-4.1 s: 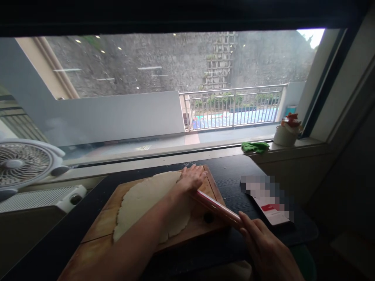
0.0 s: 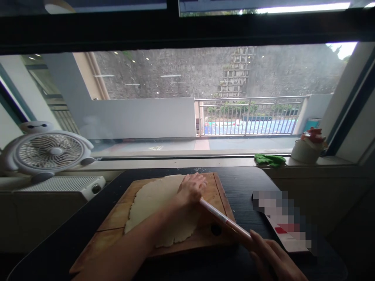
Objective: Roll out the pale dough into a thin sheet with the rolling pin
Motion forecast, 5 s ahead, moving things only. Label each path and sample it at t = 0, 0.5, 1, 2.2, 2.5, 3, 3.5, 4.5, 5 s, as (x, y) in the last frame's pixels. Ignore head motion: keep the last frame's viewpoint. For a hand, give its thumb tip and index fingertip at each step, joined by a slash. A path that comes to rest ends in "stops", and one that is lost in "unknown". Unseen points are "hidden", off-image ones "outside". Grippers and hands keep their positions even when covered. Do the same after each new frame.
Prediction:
wooden rolling pin: (230, 225) (222, 205) (218, 221) (212, 184) (214, 195) (207, 182) (205, 184) (197, 186) (200, 183)
pale dough sheet: (162, 211) (162, 211) (162, 211) (162, 211) (162, 211) (162, 211) (162, 211) (155, 210) (154, 209)
left hand: (205, 185)/(206, 181) (202, 179)/(202, 175) (191, 208)/(193, 193) (194, 167)/(194, 167) (193, 195)/(195, 185) (191, 168)/(192, 168) (191, 189)/(192, 177) (165, 181)/(164, 181) (165, 178)/(162, 179)
right hand: (258, 254)/(253, 229) (242, 203)/(240, 209) (242, 224)/(238, 217) (216, 172)/(220, 169) (218, 190)/(220, 189) (210, 165)/(212, 165) (203, 178)/(202, 172) (172, 188)/(177, 179) (176, 177)/(181, 172)

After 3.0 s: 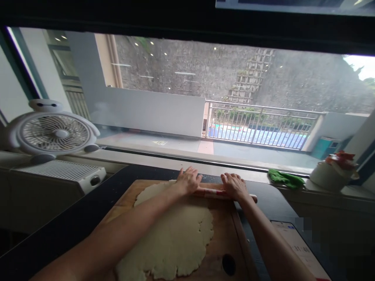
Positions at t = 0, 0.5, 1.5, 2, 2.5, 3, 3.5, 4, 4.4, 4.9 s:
wooden rolling pin: (218, 194) (217, 198) (208, 200) (211, 196) (210, 199) (206, 209) (210, 206) (206, 195) stops
pale dough sheet: (168, 231) (168, 231) (159, 222) (158, 221) (157, 220) (153, 221) (161, 219) (160, 215) (155, 219) (155, 220)
left hand: (203, 177)/(202, 175) (202, 202)/(203, 187) (172, 186)/(171, 186) (173, 183)/(169, 183) (164, 186)/(158, 186) (170, 185)/(167, 185) (176, 182)/(174, 182) (152, 188)/(151, 187) (142, 197)/(140, 199) (165, 186)/(166, 186)
right hand: (223, 176)/(224, 175) (215, 191)/(214, 182) (179, 197)/(185, 186) (184, 183)/(190, 178) (184, 183)/(188, 180) (177, 197)/(183, 186) (187, 197)/(193, 205) (178, 185)/(185, 179) (174, 192)/(180, 186) (178, 187)/(187, 182)

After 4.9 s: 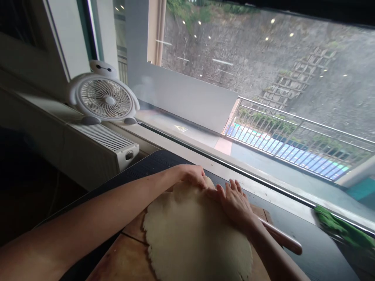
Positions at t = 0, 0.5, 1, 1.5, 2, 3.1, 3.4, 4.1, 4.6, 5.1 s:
wooden rolling pin: (253, 220) (257, 224) (252, 232) (254, 254) (236, 219) (236, 211) (249, 224) (248, 203) (245, 204) (249, 213)
pale dough sheet: (196, 236) (194, 238) (193, 241) (193, 241) (183, 246) (182, 246) (187, 247) (184, 242) (186, 239) (184, 243)
right hand: (219, 198)/(225, 191) (221, 195)/(223, 190) (219, 200)/(221, 188) (220, 260)/(219, 228) (210, 205)/(210, 206) (211, 189)/(212, 185) (227, 201)/(228, 213) (224, 177)/(222, 176) (217, 180)/(216, 186) (219, 188)/(219, 184)

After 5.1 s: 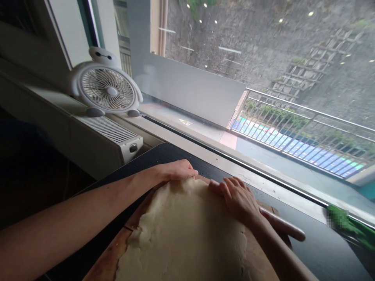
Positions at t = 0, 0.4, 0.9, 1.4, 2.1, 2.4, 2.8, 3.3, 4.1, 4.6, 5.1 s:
wooden rolling pin: (255, 210) (271, 240) (276, 243) (256, 225) (251, 211) (248, 224) (251, 225) (264, 221) (270, 246) (264, 219) (265, 220)
pale dough sheet: (186, 237) (188, 243) (200, 234) (198, 238) (199, 237) (195, 240) (196, 239) (213, 266) (209, 268) (209, 240) (209, 243)
left hand: (200, 174)/(192, 182) (212, 193)/(204, 192) (202, 188)/(200, 189) (202, 177)/(197, 179) (200, 176)/(194, 179) (207, 171)/(199, 176) (214, 178)/(200, 183) (200, 225)/(194, 224) (208, 183)/(206, 184) (196, 184)/(197, 174) (195, 181)/(196, 177)
right hand: (224, 183)/(223, 178) (237, 211)/(236, 212) (238, 205)/(242, 216) (216, 189)/(216, 183) (218, 173)/(218, 178) (213, 207)/(215, 190) (231, 212)/(232, 196) (254, 196)/(251, 207) (227, 200)/(226, 198) (228, 177)/(227, 176) (225, 176)/(224, 179)

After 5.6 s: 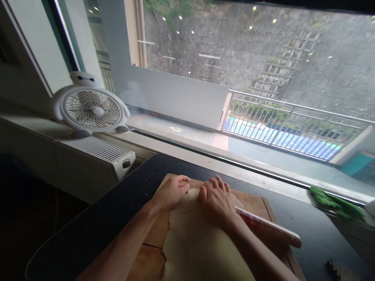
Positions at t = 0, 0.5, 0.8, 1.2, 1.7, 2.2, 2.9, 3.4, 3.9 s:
wooden rolling pin: (248, 219) (243, 211) (242, 216) (242, 217) (245, 206) (254, 211) (264, 214) (262, 220) (298, 256)
pale dough sheet: (206, 240) (206, 240) (205, 241) (207, 243) (208, 243) (212, 242) (216, 247) (214, 253) (217, 249)
left hand: (189, 185)/(192, 181) (186, 187)/(191, 181) (186, 187)/(190, 181) (185, 187)/(189, 181) (186, 186)/(189, 182) (186, 186)/(189, 182) (190, 184)/(191, 188) (212, 187)/(209, 189) (220, 198)/(219, 194)
right hand: (206, 182)/(207, 181) (201, 180)/(202, 180) (199, 182)/(200, 178) (198, 180)/(200, 176) (204, 179)/(209, 179) (214, 185)/(217, 188) (227, 182)/(229, 185) (233, 203)/(235, 192) (272, 235)/(267, 236)

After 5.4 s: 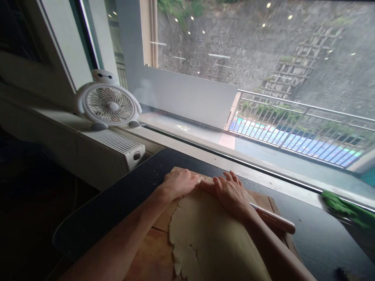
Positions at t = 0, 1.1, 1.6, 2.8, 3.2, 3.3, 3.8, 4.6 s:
wooden rolling pin: (246, 206) (240, 208) (249, 208) (239, 204) (242, 207) (243, 214) (247, 229) (241, 232)
pale dough sheet: (214, 237) (212, 229) (215, 227) (212, 230) (212, 230) (214, 230) (216, 234) (226, 239)
left hand: (201, 178)/(193, 186) (199, 179)/(197, 171) (195, 180)/(197, 175) (194, 178)/(198, 179) (195, 177)/(196, 181) (195, 177)/(196, 182) (198, 179)/(196, 184) (225, 195)/(228, 187)
right hand: (217, 177)/(218, 181) (210, 172)/(208, 177) (207, 172)/(212, 175) (204, 175)/(206, 172) (207, 183)/(204, 180) (209, 194)/(205, 189) (235, 227)/(228, 210) (275, 277)/(258, 242)

